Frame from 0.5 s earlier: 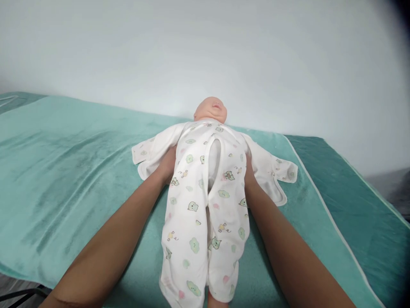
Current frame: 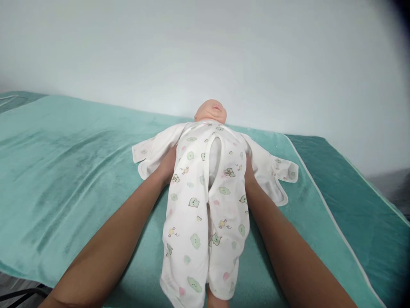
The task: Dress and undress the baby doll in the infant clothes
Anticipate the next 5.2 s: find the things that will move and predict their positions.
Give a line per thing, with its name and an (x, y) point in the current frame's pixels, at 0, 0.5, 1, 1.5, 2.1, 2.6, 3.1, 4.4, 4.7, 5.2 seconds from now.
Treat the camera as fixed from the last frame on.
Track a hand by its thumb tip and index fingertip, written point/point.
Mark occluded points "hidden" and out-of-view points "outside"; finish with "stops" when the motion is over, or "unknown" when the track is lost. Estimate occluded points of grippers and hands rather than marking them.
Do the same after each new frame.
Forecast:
white printed baby pants: (206, 201) (204, 199) (204, 199) (204, 199) (204, 196) (204, 195) (203, 198) (196, 213) (193, 223) (199, 209)
left hand: (188, 147)/(192, 149) (190, 149)/(190, 154) (181, 146)/(184, 145) (187, 135)/(190, 135) (192, 132)/(189, 135) (188, 126)/(185, 130) (188, 138)/(196, 129) (153, 287)/(157, 282) (138, 305)/(143, 298) (186, 305)/(212, 286)

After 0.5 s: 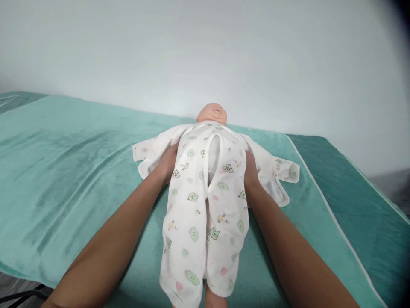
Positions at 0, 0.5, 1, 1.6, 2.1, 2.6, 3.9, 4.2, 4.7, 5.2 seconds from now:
white printed baby pants: (205, 199) (205, 199) (204, 200) (205, 197) (204, 196) (204, 198) (197, 214) (194, 224) (199, 210) (202, 221)
left hand: (190, 149)/(191, 155) (181, 146)/(185, 145) (187, 135)/(191, 135) (193, 133)/(189, 135) (189, 127)/(186, 130) (188, 138)/(197, 130) (154, 289)/(158, 284) (138, 307)/(143, 300) (187, 307)/(213, 288) (206, 304)/(216, 297)

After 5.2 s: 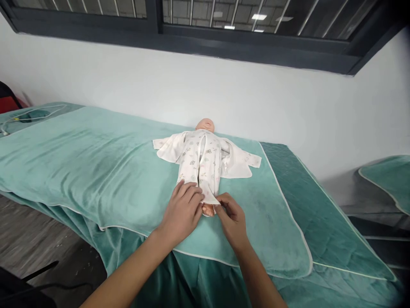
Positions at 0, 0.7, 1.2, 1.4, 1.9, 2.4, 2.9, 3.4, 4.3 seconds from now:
white printed baby shirt: (231, 157) (231, 157) (231, 157) (231, 157) (231, 157) (231, 157) (231, 158) (225, 150) (207, 145)
left hand: (201, 203)/(205, 199) (174, 172)/(180, 164) (195, 168)/(194, 162) (194, 166)/(195, 159) (189, 162)/(188, 164) (183, 169)/(181, 173) (167, 154)/(165, 151) (165, 152)/(159, 152) (205, 154)/(206, 157)
right hand: (216, 202)/(215, 206) (223, 184)/(219, 175) (214, 173)/(212, 173) (214, 173)/(211, 172) (215, 176)/(212, 177) (214, 179)/(214, 181) (244, 168)/(250, 166) (228, 144)/(228, 146) (216, 131)/(216, 135)

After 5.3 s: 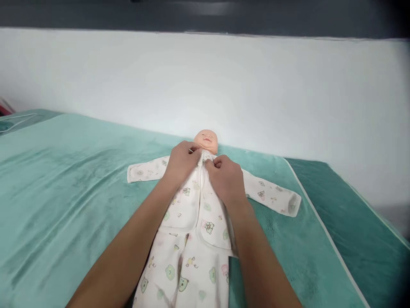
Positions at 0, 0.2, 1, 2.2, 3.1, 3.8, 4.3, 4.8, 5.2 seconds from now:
left hand: (199, 151)/(203, 151) (200, 153)/(205, 156) (200, 151)/(201, 153) (199, 156)/(202, 162) (201, 162)/(198, 167) (198, 165)/(196, 173) (198, 169)/(198, 175) (196, 183)/(195, 187) (193, 191)/(190, 192)
right hand: (209, 160)/(213, 169) (212, 159)/(212, 164) (205, 154)/(202, 152) (205, 163)/(208, 161) (208, 166)/(213, 173) (198, 171)/(202, 169) (197, 176)/(199, 169) (205, 196)/(210, 204) (206, 194)/(216, 202)

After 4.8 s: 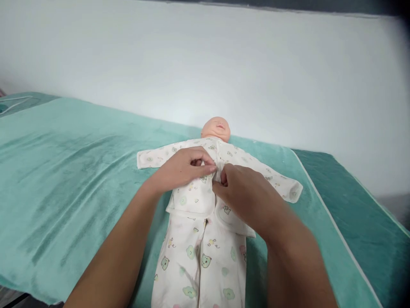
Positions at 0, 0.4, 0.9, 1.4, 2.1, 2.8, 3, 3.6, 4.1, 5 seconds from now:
left hand: (216, 168)/(214, 173) (213, 176)/(208, 177) (219, 171)/(213, 173) (221, 173)/(214, 171) (222, 174)/(213, 172) (219, 174)/(213, 172) (222, 172)/(214, 172) (220, 173)/(211, 175) (214, 180)/(211, 176) (210, 148)/(225, 138)
right hand: (223, 182)/(229, 189) (224, 179)/(236, 187) (219, 171)/(223, 179) (216, 170)/(222, 179) (217, 163)/(221, 174) (216, 163)/(219, 172) (218, 162)/(219, 172) (214, 168)/(216, 172) (215, 175)/(217, 175) (226, 150)/(220, 145)

